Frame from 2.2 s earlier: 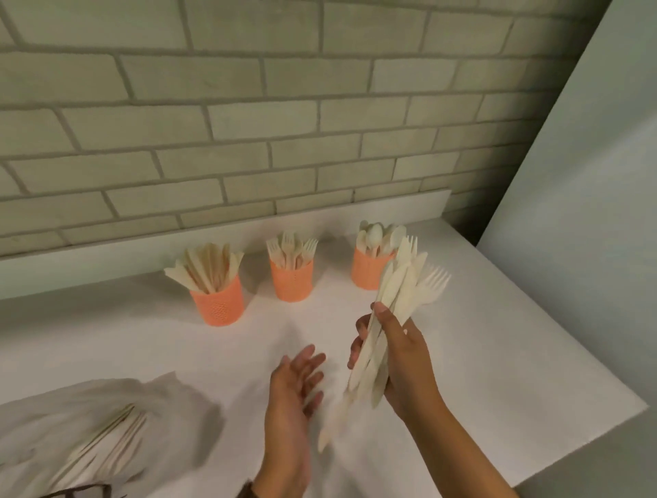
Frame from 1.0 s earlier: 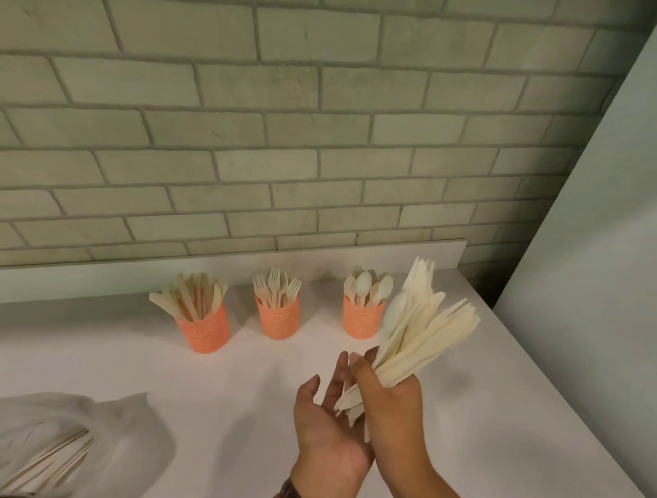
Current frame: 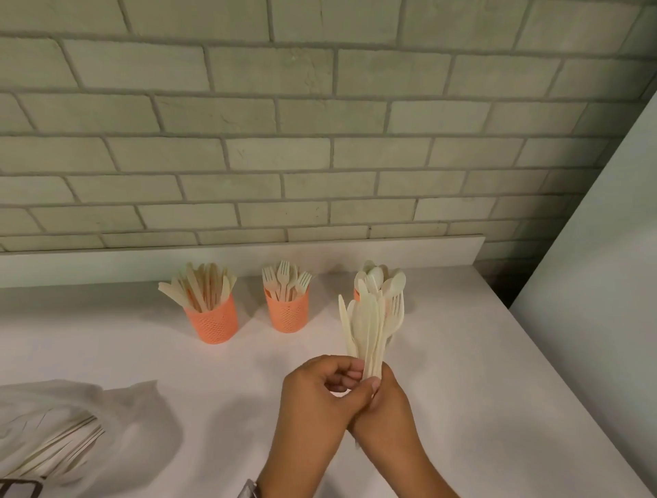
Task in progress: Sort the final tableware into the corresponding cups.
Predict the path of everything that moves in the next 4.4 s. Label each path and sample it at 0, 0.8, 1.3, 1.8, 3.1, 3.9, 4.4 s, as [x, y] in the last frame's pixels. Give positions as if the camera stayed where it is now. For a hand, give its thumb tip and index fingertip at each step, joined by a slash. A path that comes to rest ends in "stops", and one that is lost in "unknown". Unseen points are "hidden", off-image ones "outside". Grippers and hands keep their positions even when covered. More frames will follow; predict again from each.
bunch of plastic knives and forks: [371, 337] [373, 334] [369, 324] [365, 317] [370, 322] [366, 330] [362, 329]
few cream plastic knives: hidden hidden hidden hidden [298, 313] [324, 338] [316, 334]
left hand: [378, 383]/[371, 368] [305, 335]/[317, 329] [206, 303]/[213, 300] [302, 320]/[304, 319] [304, 319]/[306, 317] [329, 343]/[325, 330] [330, 338]/[325, 310]
right hand: [334, 395]/[342, 369] [351, 353]/[342, 372] [346, 344]/[350, 365] [336, 343]/[342, 353] [349, 337]/[332, 354] [330, 355]/[333, 350] [341, 342]/[324, 361]

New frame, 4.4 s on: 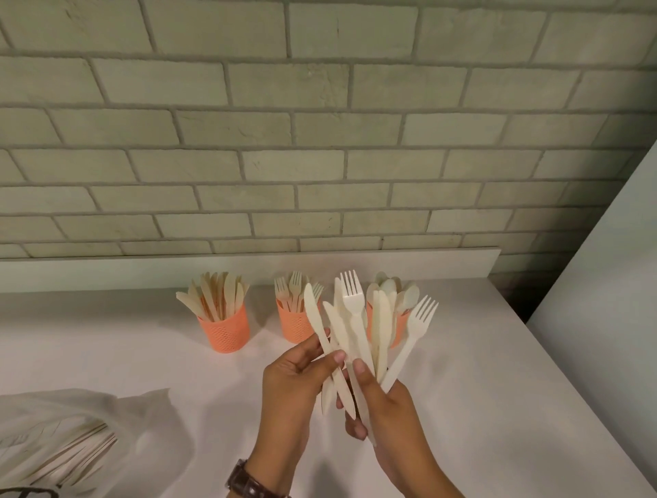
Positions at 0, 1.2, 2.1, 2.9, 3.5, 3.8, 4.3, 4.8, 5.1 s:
bunch of plastic knives and forks: [376, 345] [382, 342] [370, 341] [456, 349] [438, 339] [400, 335] [384, 341] [399, 343] [389, 336]
few cream plastic knives: [328, 349] [194, 275] hidden hidden hidden hidden hidden hidden hidden
left hand: [343, 353]/[339, 325] [205, 281]/[215, 290] [328, 355]/[331, 351] [377, 286]/[377, 290] [386, 321]/[388, 319] [388, 350]/[391, 341] [383, 350]/[388, 350] [340, 328]/[342, 323] [401, 360]/[401, 361]
right hand: [354, 357]/[337, 377] [358, 356]/[349, 375] [355, 351]/[340, 382] [424, 357]/[414, 370] [416, 347]/[403, 359] [380, 357]/[374, 365] [371, 378]/[366, 373] [378, 372]/[377, 370] [375, 358]/[354, 376]

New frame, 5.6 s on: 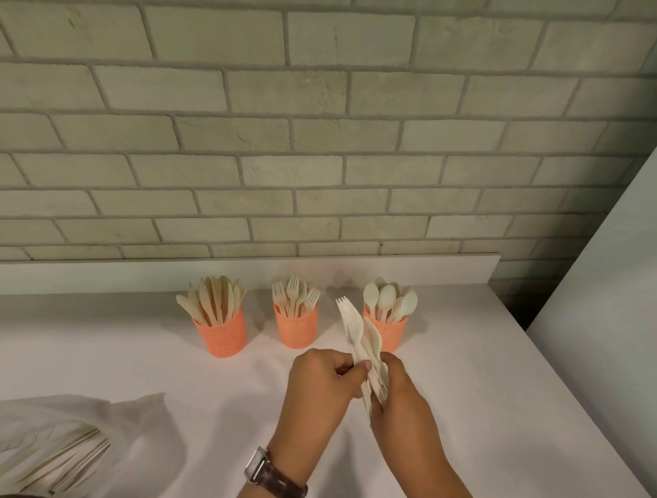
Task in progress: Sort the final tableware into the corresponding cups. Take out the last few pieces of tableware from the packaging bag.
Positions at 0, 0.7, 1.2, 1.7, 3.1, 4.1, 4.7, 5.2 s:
bunch of plastic knives and forks: [374, 359] [402, 362] [401, 355] [379, 361] [396, 361] hidden hidden hidden
pair of cream plastic knives: hidden hidden hidden [352, 364] [319, 339] [192, 328] [209, 305] hidden
left hand: [368, 358]/[371, 384] [292, 312]/[293, 322] [332, 339]/[334, 336] [368, 379]/[378, 376] [319, 332]/[326, 333] [196, 326]/[203, 323] [225, 314]/[222, 328] [66, 388]/[58, 385]
right hand: [371, 383]/[377, 347] [402, 367]/[391, 364] [404, 363]/[381, 360] [377, 378]/[366, 380] [383, 384]/[389, 352] [292, 306]/[295, 314] [300, 333]/[304, 338] [184, 425]/[180, 437]

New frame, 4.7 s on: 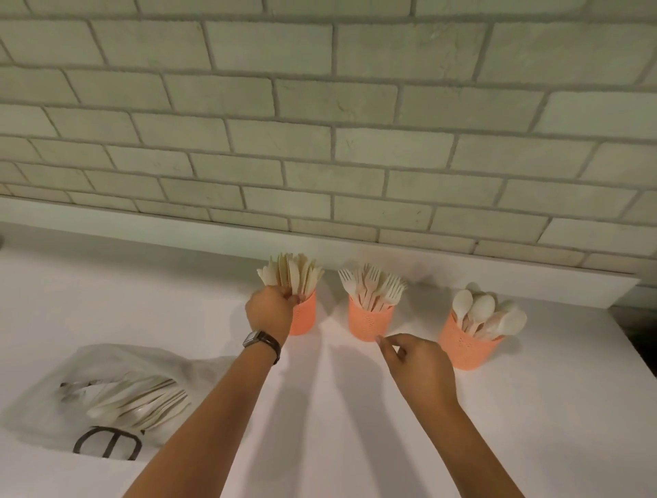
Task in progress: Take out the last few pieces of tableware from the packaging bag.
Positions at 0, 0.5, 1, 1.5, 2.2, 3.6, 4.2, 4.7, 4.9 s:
translucent plastic packaging bag: [113, 400] [113, 400] [127, 400] [102, 401] [126, 399] [175, 385] [184, 384] [187, 394] [187, 394]
bunch of plastic spoons, forks and knives: [144, 402] [144, 402] [144, 402] [130, 407] [166, 403] [173, 387] [156, 395] [223, 357] [258, 372]
left hand: [299, 294]/[296, 307] [160, 349]/[155, 346] [72, 406]/[75, 384] [12, 451]/[47, 343] [27, 427]/[50, 335] [54, 422]/[73, 333] [58, 417]/[68, 331] [63, 403]/[70, 326] [50, 363]/[84, 317]
right hand: [380, 332]/[381, 338] [257, 404]/[253, 417] [138, 414]/[128, 404] [138, 418]/[149, 386] [167, 398]/[157, 391] [157, 395]/[160, 389] [158, 379]/[166, 370] [198, 414]/[196, 406] [202, 414]/[219, 420]

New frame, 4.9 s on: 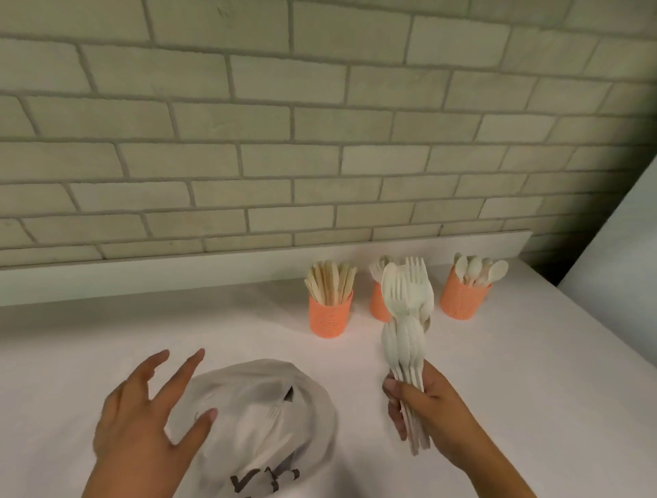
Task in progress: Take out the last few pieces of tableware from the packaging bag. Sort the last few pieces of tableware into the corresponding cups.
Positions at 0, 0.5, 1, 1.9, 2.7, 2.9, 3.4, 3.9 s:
bunch of plastic spoons, forks and knives: [407, 339] [521, 321] [540, 307] [530, 305] [578, 299] [592, 300] [604, 298] [602, 297]
stack of small plastic spoons: hidden hidden hidden hidden [566, 320] [567, 331] [493, 256] [483, 271]
left hand: [219, 399]/[202, 355] [471, 331]/[477, 322] [566, 335]/[547, 335] [514, 329]/[531, 342] [560, 320]/[587, 340] [566, 327]/[579, 333] [498, 259]/[501, 261] [492, 280]/[470, 273]
right hand: [385, 385]/[394, 387] [499, 346]/[498, 351] [521, 347]/[528, 334] [523, 332]/[524, 320] [568, 319]/[558, 315] [578, 324]/[579, 327] [597, 321]/[593, 323] [595, 317]/[595, 326]

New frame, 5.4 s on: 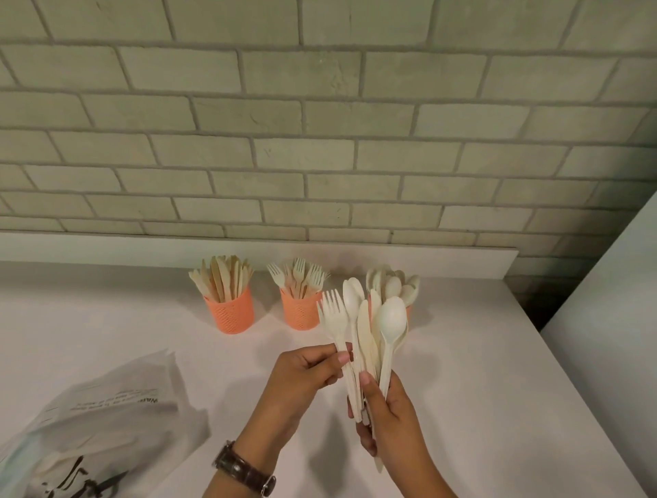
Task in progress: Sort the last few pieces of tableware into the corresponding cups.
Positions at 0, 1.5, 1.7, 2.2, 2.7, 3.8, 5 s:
bunch of plastic spoons, forks and knives: [376, 347] [413, 356] [416, 362] [472, 361] [498, 351] [421, 353] [497, 337]
left hand: [348, 355]/[356, 345] [393, 350]/[397, 338] [399, 358]/[411, 351] [395, 280]/[402, 281] [399, 306]/[403, 317] [438, 365]/[447, 363] [385, 341]/[394, 338]
right hand: [362, 370]/[352, 369] [399, 378]/[398, 395] [402, 384]/[397, 395] [450, 373]/[443, 382] [480, 359]/[463, 358] [412, 396]/[417, 383] [482, 353]/[474, 354]

